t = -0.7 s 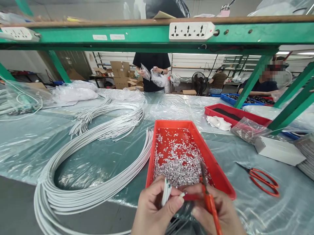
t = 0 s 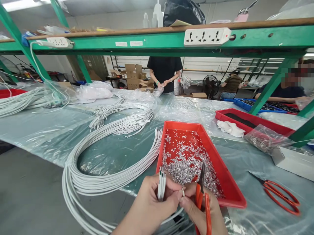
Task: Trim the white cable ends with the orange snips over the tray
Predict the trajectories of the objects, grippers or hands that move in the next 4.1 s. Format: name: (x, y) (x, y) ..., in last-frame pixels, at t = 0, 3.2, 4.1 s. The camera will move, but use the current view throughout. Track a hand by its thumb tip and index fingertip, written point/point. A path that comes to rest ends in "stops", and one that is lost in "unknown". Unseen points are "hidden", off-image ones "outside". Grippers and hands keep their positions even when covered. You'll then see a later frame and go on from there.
orange-handled snips: (201, 195) hidden (220, 205)
bunch of white cables: (162, 187) (178, 187) (178, 190)
left hand: (183, 190)/(181, 196) (191, 194)/(193, 205) (200, 194)/(190, 197)

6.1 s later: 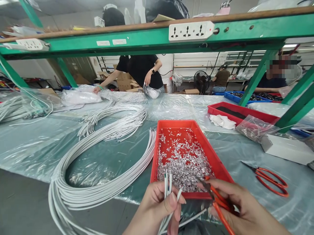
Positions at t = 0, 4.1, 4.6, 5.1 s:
orange-handled snips: (215, 198) hidden hidden (214, 189)

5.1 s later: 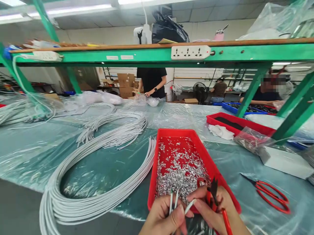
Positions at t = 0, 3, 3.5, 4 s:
orange-handled snips: (214, 201) hidden (211, 208) (207, 209)
bunch of white cables: (174, 202) (165, 208) (171, 205) (170, 207)
left hand: (187, 207)/(190, 217) (187, 206)/(177, 216) (179, 205)/(180, 218) (187, 211)/(183, 218)

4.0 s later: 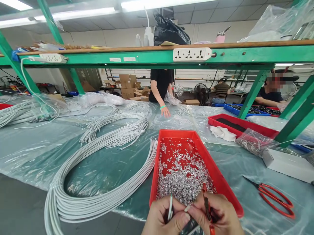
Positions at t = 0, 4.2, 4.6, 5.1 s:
orange-handled snips: (208, 210) hidden (186, 202) (183, 209)
bunch of white cables: (171, 208) (168, 201) (157, 206) (150, 209)
left hand: (188, 211)/(184, 219) (177, 203)/(175, 207) (165, 200)/(171, 203) (164, 201)/(163, 210)

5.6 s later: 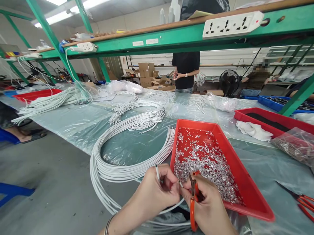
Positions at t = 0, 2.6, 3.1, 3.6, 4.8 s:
orange-handled snips: (194, 195) hidden hidden hidden (234, 210)
bunch of white cables: (164, 183) (181, 186) (180, 187) (181, 187) (183, 191)
left hand: (177, 188)/(173, 187) (200, 192)/(196, 199) (200, 192)/(194, 199) (194, 191)/(191, 201) (203, 197)/(203, 204)

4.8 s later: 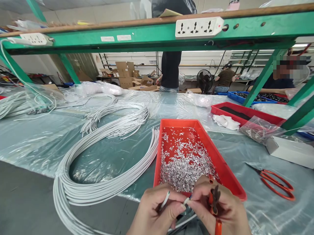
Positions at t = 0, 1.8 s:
orange-handled snips: (215, 206) (217, 193)
bunch of white cables: (168, 199) (175, 209)
left hand: (187, 201)/(188, 206) (178, 198)/(181, 202)
right hand: (190, 198)/(195, 204) (195, 188)/(201, 197)

